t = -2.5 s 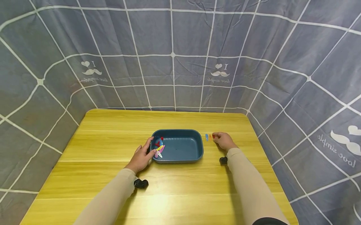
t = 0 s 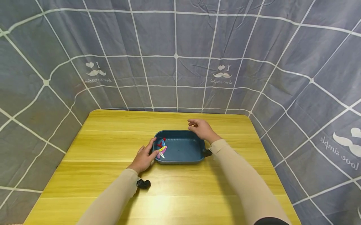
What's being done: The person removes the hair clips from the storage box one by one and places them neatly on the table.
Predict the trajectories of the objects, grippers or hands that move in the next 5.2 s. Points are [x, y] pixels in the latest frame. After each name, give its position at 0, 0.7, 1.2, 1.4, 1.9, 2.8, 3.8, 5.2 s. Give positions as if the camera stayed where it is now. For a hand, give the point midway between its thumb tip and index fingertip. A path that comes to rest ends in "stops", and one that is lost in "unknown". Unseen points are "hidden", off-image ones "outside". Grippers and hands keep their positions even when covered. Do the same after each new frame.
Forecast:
blue hair clip: [163, 142] [163, 142] [163, 142] [163, 142] [163, 142] [163, 146] hidden [170, 133]
right hand: [186, 124] [173, 130] [167, 132] [165, 134] [160, 140] [158, 151] [160, 145] [167, 133]

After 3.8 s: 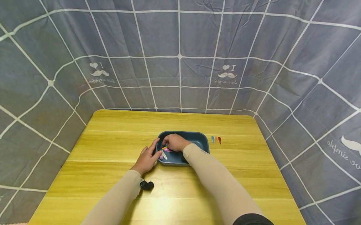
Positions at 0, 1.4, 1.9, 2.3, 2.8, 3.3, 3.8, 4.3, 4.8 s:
blue hair clip: hidden [174, 134] [183, 129] [185, 128] [201, 123] [221, 127] [226, 136] [225, 139] [223, 139]
right hand: [163, 146] [170, 133] [178, 131] [182, 126] [198, 123] [218, 127] [224, 136] [223, 139] [221, 139]

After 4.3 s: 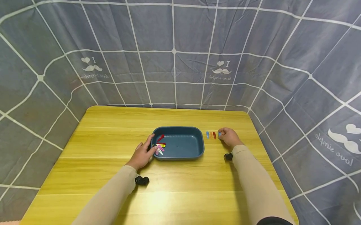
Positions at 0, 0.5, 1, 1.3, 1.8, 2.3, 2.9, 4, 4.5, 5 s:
right hand: [217, 134] [216, 134] [216, 134] [216, 134] [216, 134] [217, 134] [217, 134] [179, 126] [162, 137] [157, 144]

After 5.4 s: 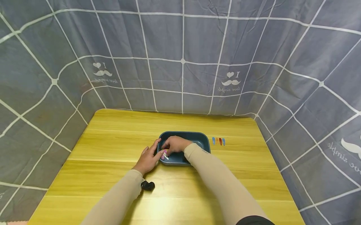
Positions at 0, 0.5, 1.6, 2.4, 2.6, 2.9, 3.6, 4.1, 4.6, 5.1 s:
yellow hair clip: [167, 150] [166, 150] [165, 149] [168, 143] [170, 139] [176, 135] [190, 125] [212, 123] [229, 130] [230, 137]
right hand: [162, 153] [163, 155] [162, 151] [164, 143] [166, 142] [168, 137] [187, 125] [210, 123] [226, 129] [228, 137]

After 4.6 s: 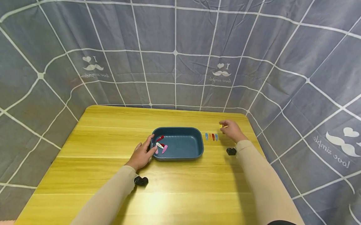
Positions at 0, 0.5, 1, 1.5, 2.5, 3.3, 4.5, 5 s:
yellow hair clip: [222, 128] [222, 134] [222, 136] [220, 137] stops
right hand: [218, 126] [220, 134] [220, 136] [219, 136] [219, 136] [218, 136] [217, 131] [198, 124]

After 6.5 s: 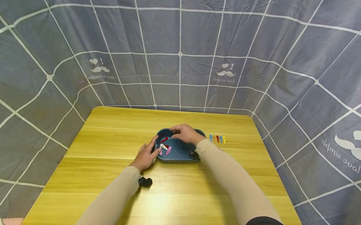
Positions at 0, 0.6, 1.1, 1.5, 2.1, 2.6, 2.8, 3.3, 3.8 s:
right hand: [168, 134] [164, 136] [163, 142] [161, 147] [160, 149] [160, 147] [160, 147] [161, 146] [162, 144]

